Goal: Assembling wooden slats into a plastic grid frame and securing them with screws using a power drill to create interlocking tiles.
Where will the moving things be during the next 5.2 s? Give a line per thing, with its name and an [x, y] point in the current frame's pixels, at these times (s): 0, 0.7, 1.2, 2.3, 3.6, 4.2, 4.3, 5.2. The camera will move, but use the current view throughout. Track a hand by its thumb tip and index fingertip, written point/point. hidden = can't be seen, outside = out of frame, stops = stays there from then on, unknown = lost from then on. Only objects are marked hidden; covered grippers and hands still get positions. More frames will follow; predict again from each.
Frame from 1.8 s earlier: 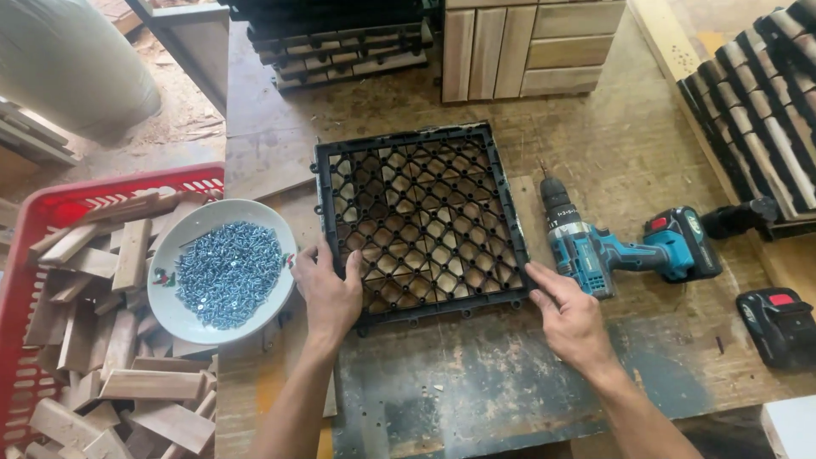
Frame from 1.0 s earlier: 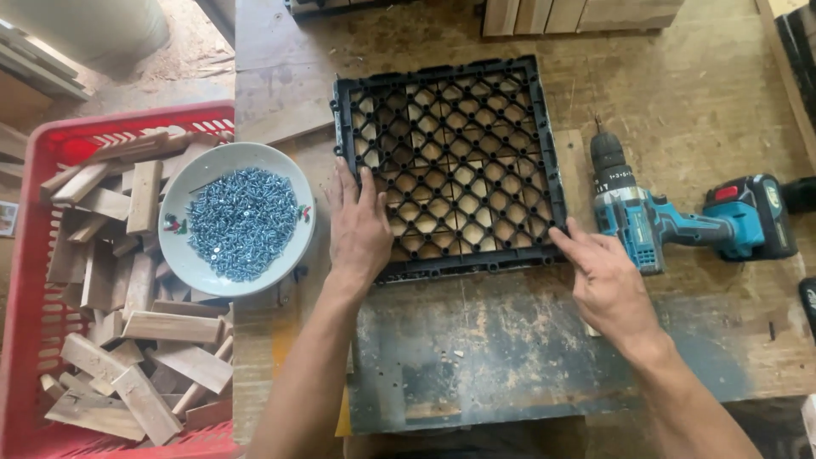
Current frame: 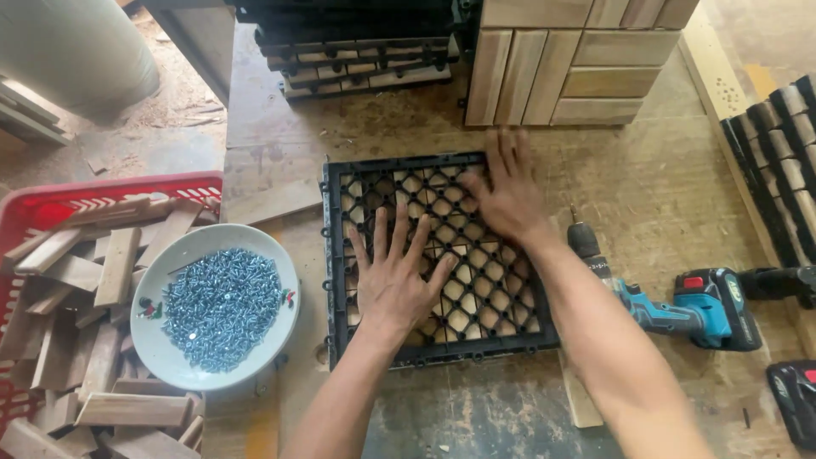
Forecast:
left hand: [458, 256]/[428, 217] [421, 267]/[353, 227] [422, 267]/[347, 224] [417, 263]/[347, 224] [392, 152]/[357, 128] [391, 144]/[366, 138] [393, 145]/[365, 140] [414, 266]/[366, 225]
right hand: [465, 176]/[490, 130] [479, 165]/[494, 141] [457, 25]/outside [375, 114]/[386, 115] [419, 131]/[426, 117] [451, 142]/[465, 99] [458, 165]/[482, 126] [462, 227]/[493, 181]

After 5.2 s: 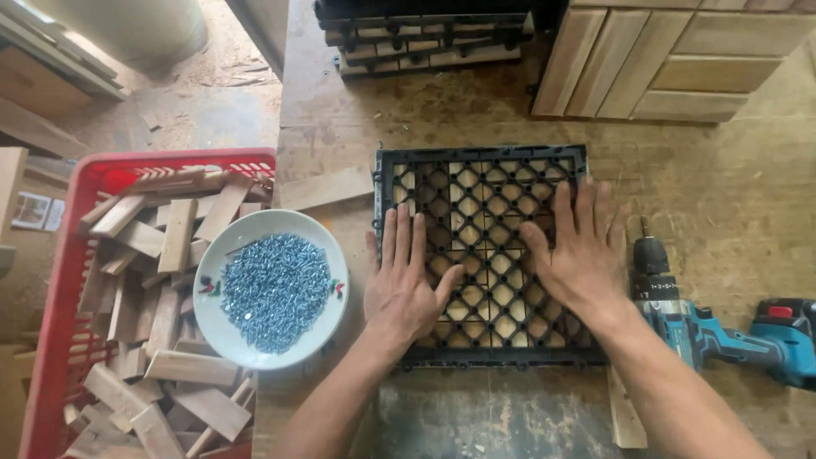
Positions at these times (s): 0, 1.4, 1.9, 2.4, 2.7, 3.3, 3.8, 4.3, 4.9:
blue cordless drill: [708, 337] [758, 371] [706, 426] outside outside [751, 170] [697, 146] [677, 137] [726, 276]
small silver screw: hidden hidden [446, 340] [495, 360] [592, 226] [574, 175] hidden hidden hidden
left hand: [466, 267]/[419, 216] [261, 298]/[262, 295] [420, 338]/[437, 336] [480, 347]/[495, 352] [594, 262]/[528, 184] [598, 259]/[524, 175] [595, 261]/[522, 178] [598, 260]/[522, 176] [597, 260]/[531, 178]
right hand: [522, 231]/[564, 184] [709, 335]/[712, 315] unknown

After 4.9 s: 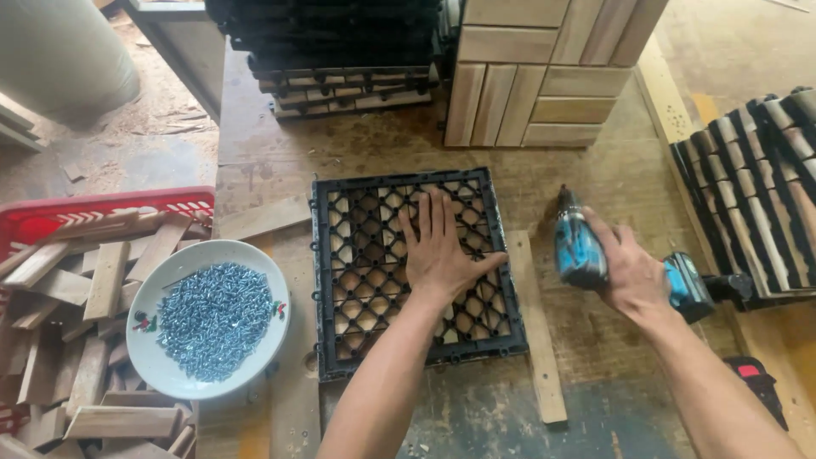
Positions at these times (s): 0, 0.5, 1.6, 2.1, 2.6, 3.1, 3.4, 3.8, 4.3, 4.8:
black plastic grid frame: [414, 269] [414, 269] [413, 271] [434, 256] [409, 258] [420, 259] [379, 267] [427, 262] [422, 267] [421, 268]
left hand: [507, 257]/[446, 195] [509, 261]/[442, 193] [362, 264]/[317, 246] [353, 289]/[345, 253] [407, 299]/[399, 268] [397, 300]/[392, 276] [368, 278]/[351, 249] [345, 202]/[335, 210] [328, 209]/[319, 222] [330, 216]/[313, 215]
right hand: [593, 275]/[588, 207] [473, 122]/[489, 60] [492, 247]/[506, 234] [521, 237]/[531, 231] [420, 350]/[410, 294] [401, 327]/[387, 281] unknown

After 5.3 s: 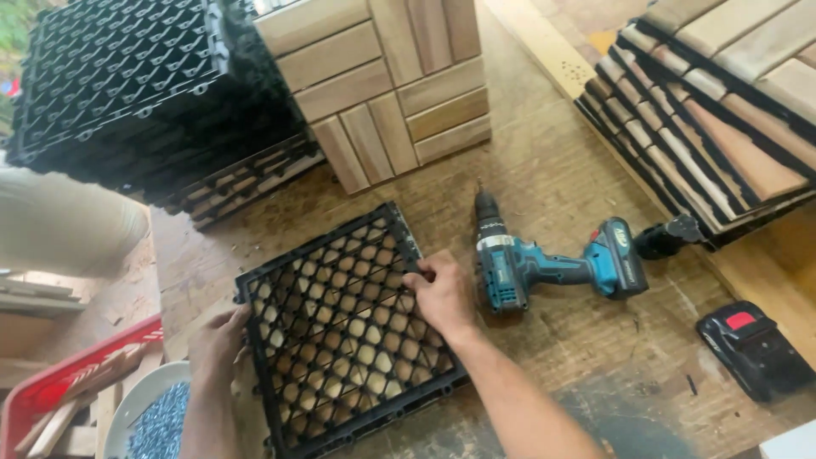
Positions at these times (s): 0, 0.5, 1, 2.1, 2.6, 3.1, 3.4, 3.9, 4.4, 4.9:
blue cordless drill: [535, 265] [535, 265] [530, 281] [395, 197] [358, 195] [366, 192] [381, 178] [344, 191] [329, 197] [415, 197]
left hand: [249, 307]/[240, 313] [252, 303]/[241, 314] [314, 280]/[279, 265] [403, 262]/[340, 229] stops
right hand: [404, 275]/[417, 265] [406, 276]/[419, 272] [546, 284]/[515, 234] [377, 230]/[394, 221] [358, 234]/[362, 204] [363, 232]/[364, 207] [378, 215]/[382, 215] [351, 233]/[363, 218] [345, 234]/[359, 217] [417, 228]/[416, 195]

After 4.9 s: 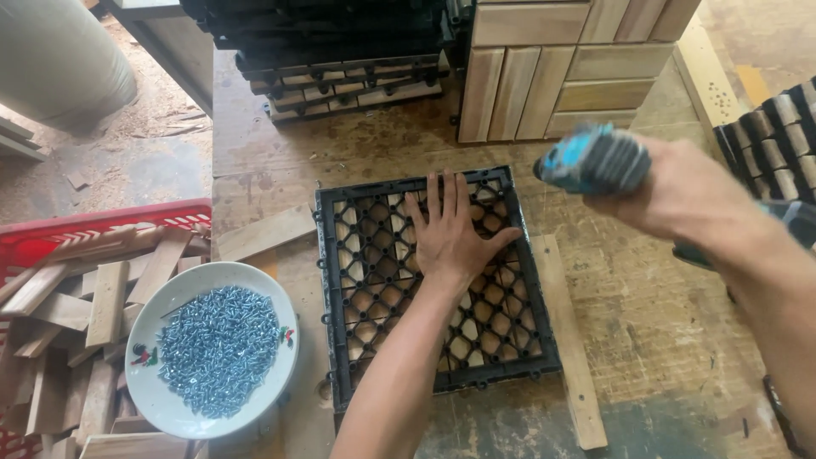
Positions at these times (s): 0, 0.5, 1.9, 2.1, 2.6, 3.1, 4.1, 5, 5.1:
blue cordless drill: [609, 168] [625, 270] stops
left hand: [524, 232]/[460, 173] [526, 229]/[470, 176] [517, 231]/[471, 186] [403, 236]/[360, 208] [349, 253]/[325, 233] [327, 248]/[331, 235] [333, 242]/[330, 235] [341, 245]/[338, 220] [336, 250]/[338, 220]
right hand: [599, 203]/[598, 166] [639, 272]/[598, 217] [511, 195]/[514, 189] [517, 194]/[521, 187] [522, 196]/[519, 185] [522, 194]/[518, 185] [358, 254]/[345, 214] [374, 239]/[364, 195] [427, 204]/[437, 158]

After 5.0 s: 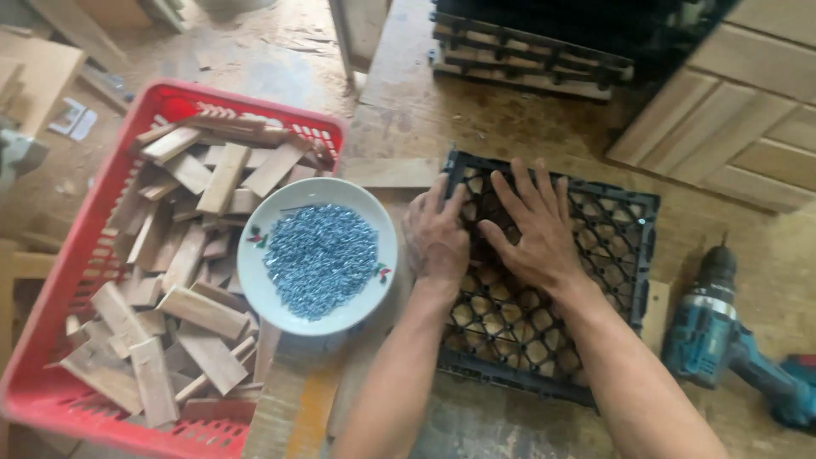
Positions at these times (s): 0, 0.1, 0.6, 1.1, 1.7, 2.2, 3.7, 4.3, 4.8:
left hand: [453, 215]/[462, 191] [446, 218]/[460, 191] [456, 214]/[464, 194] [507, 182]/[492, 163] [511, 183]/[491, 162] [508, 194]/[488, 161] [574, 257]/[504, 183] stops
right hand: [492, 222]/[501, 177] [562, 209]/[591, 169] [618, 213]/[637, 196] [616, 220]/[643, 197] [553, 328]/[608, 286] [565, 336]/[608, 292] [531, 238]/[543, 235] [644, 171]/[681, 142] [636, 175]/[690, 133]

